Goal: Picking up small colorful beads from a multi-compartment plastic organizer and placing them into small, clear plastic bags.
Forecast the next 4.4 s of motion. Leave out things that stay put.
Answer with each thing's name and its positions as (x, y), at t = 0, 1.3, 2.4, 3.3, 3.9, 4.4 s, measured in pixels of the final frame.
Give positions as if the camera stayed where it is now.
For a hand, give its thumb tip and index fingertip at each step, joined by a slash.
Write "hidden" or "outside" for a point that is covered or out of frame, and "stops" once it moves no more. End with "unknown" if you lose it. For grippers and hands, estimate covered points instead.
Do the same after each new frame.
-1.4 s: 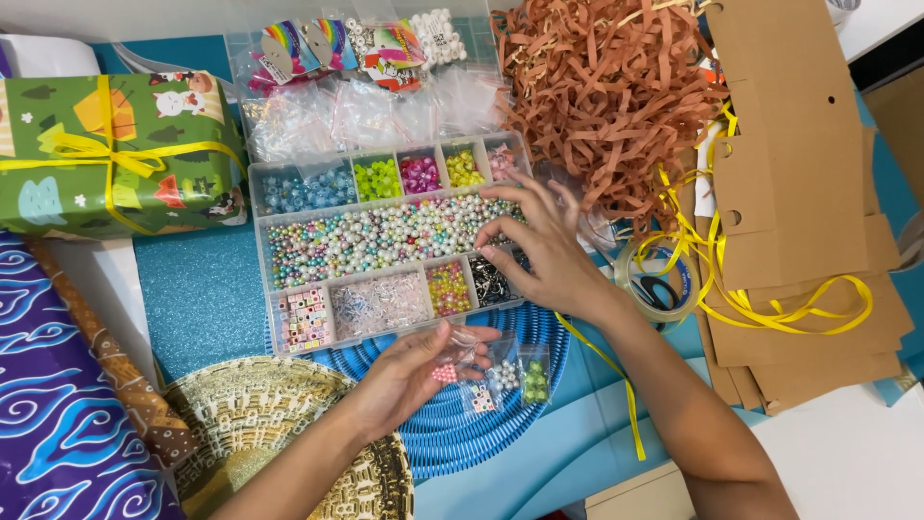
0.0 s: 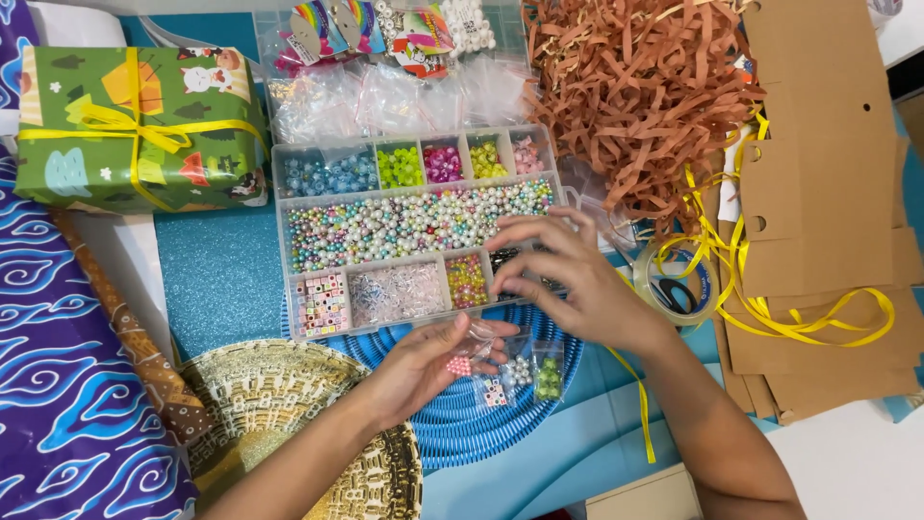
right hand: (506, 288)/(494, 289) (530, 240)/(510, 240) (516, 240)/(511, 236) (448, 252)/(448, 250) (438, 257)/(443, 260) (450, 249)/(439, 240)

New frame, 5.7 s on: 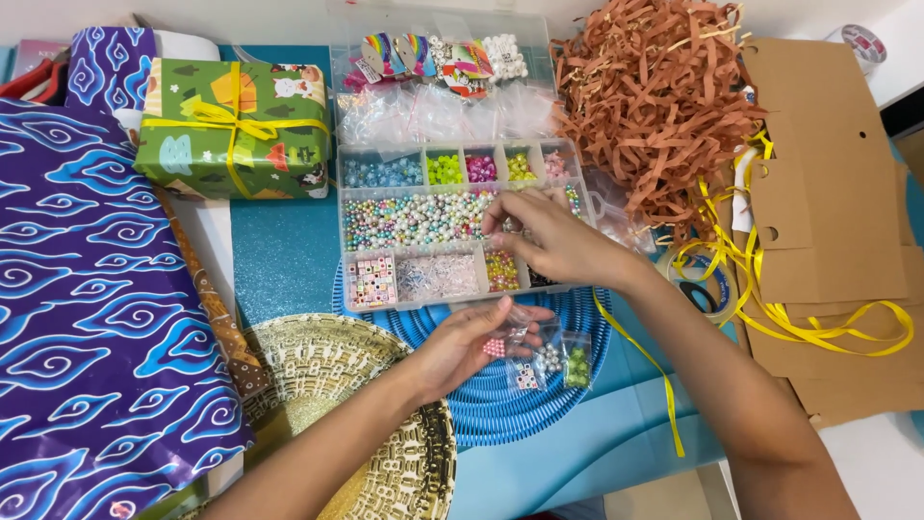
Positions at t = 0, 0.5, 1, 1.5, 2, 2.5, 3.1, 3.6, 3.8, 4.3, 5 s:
small clear bag of pink beads: (502, 337) (502, 336) (501, 335) (537, 340) (520, 348) (517, 345) (563, 342) (552, 355) stops
small clear zip bag: hidden hidden hidden hidden hidden hidden hidden hidden hidden (457, 90) (502, 215)
left hand: (508, 295)/(544, 313) (508, 296)/(538, 320) (507, 295)/(538, 321) (486, 270)/(549, 303) (512, 300)/(556, 326) (511, 298)/(549, 321) (527, 338)/(530, 354) (521, 330)/(522, 343) (520, 330)/(524, 341) (524, 330)/(524, 346) (505, 314)/(502, 309)
right hand: (488, 242)/(488, 232) (520, 298)/(519, 290) (516, 308)/(520, 296) (546, 314)/(553, 282) (543, 321)/(545, 298) (532, 321)/(529, 296) (586, 330)/(583, 308) (549, 317)/(558, 306) (517, 160)/(515, 157) (452, 88)/(459, 88) (521, 218)/(513, 222)

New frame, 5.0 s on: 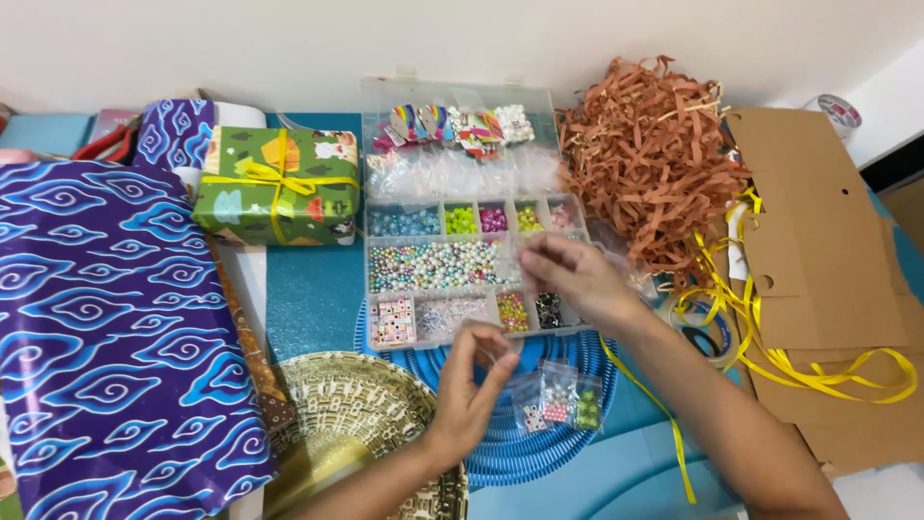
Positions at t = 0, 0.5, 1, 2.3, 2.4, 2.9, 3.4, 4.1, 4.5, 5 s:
small clear zip bag: (508, 261) (512, 350) (533, 363) (530, 382) (529, 381) (528, 379) (526, 377) (529, 378) (535, 375) (538, 377)
black cord loop with metal clasp: hidden hidden hidden hidden hidden hidden (558, 312) (534, 345) (543, 361) (544, 362)
left hand: (511, 352)/(508, 348) (547, 389)/(525, 312) (544, 393)/(534, 333) (527, 371)/(555, 365) (526, 367)/(554, 364) (524, 364)/(552, 365) stops
right hand: (525, 264)/(518, 268) (537, 345)/(526, 346) (542, 354)/(540, 371) (606, 279)/(587, 283) (594, 299)/(569, 301) (585, 303)/(559, 297) (632, 310)/(565, 321) (598, 367)/(541, 352) (591, 368)/(553, 344) (564, 358)/(544, 357)

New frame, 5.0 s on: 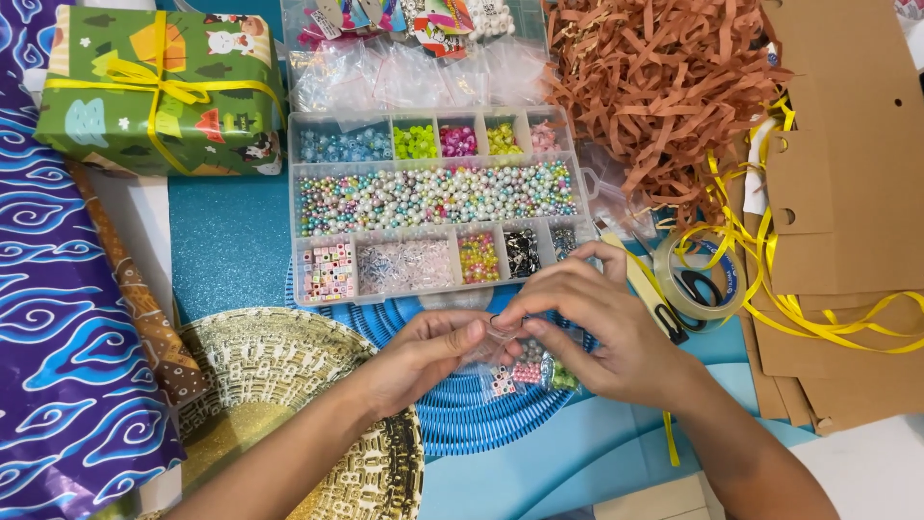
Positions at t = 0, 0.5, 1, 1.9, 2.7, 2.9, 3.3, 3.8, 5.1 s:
black cord loop with metal clasp: (504, 329) (551, 319) (541, 327) (501, 321) (498, 330) (503, 332) (503, 336) (501, 342) (490, 347)
right hand: (529, 324)/(504, 322) (521, 313)/(525, 293) (506, 319)/(504, 298) (520, 323)/(519, 319) (511, 336)/(506, 311) (528, 319)/(515, 301) (515, 321)/(515, 297) (504, 323)/(501, 311) (520, 325)/(510, 309)

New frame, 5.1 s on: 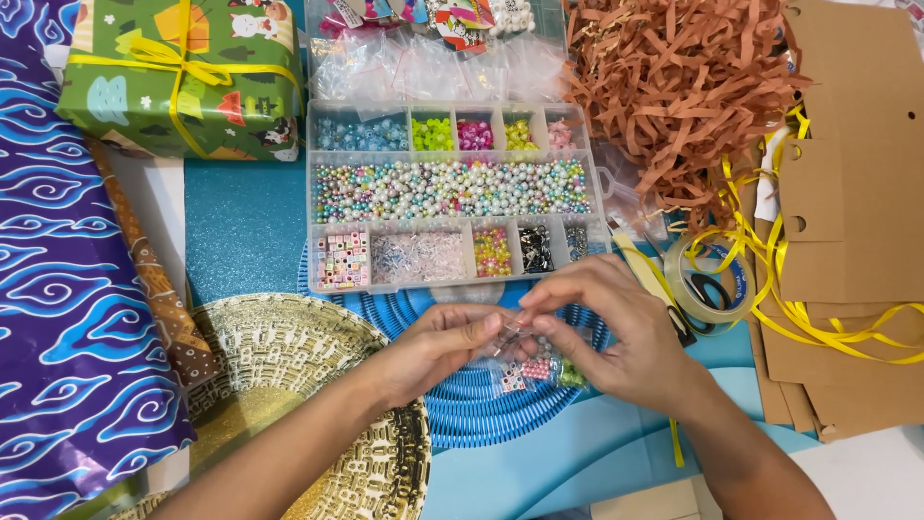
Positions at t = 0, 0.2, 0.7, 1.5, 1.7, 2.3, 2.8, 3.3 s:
small clear zip bag: (508, 338) (505, 337) (502, 333) (517, 309) (517, 311) (521, 334) (513, 344) (534, 341)
black cord loop with metal clasp: (505, 341) (502, 343) (502, 342) (512, 322) (512, 325) (519, 341) (514, 347) (534, 350)
left hand: (503, 314)/(537, 326) (504, 316)/(537, 327) (496, 310)/(532, 324) (508, 309)/(522, 285) (510, 313)/(514, 301) (519, 348)/(508, 335) (475, 315)/(477, 304) (491, 320)/(502, 321)
right hand: (537, 320)/(528, 303) (526, 330)/(518, 314) (522, 330)/(512, 306) (532, 298)/(539, 262) (523, 311)/(539, 262) (528, 325)/(523, 272) (532, 335)/(532, 293) (567, 355)/(574, 337)

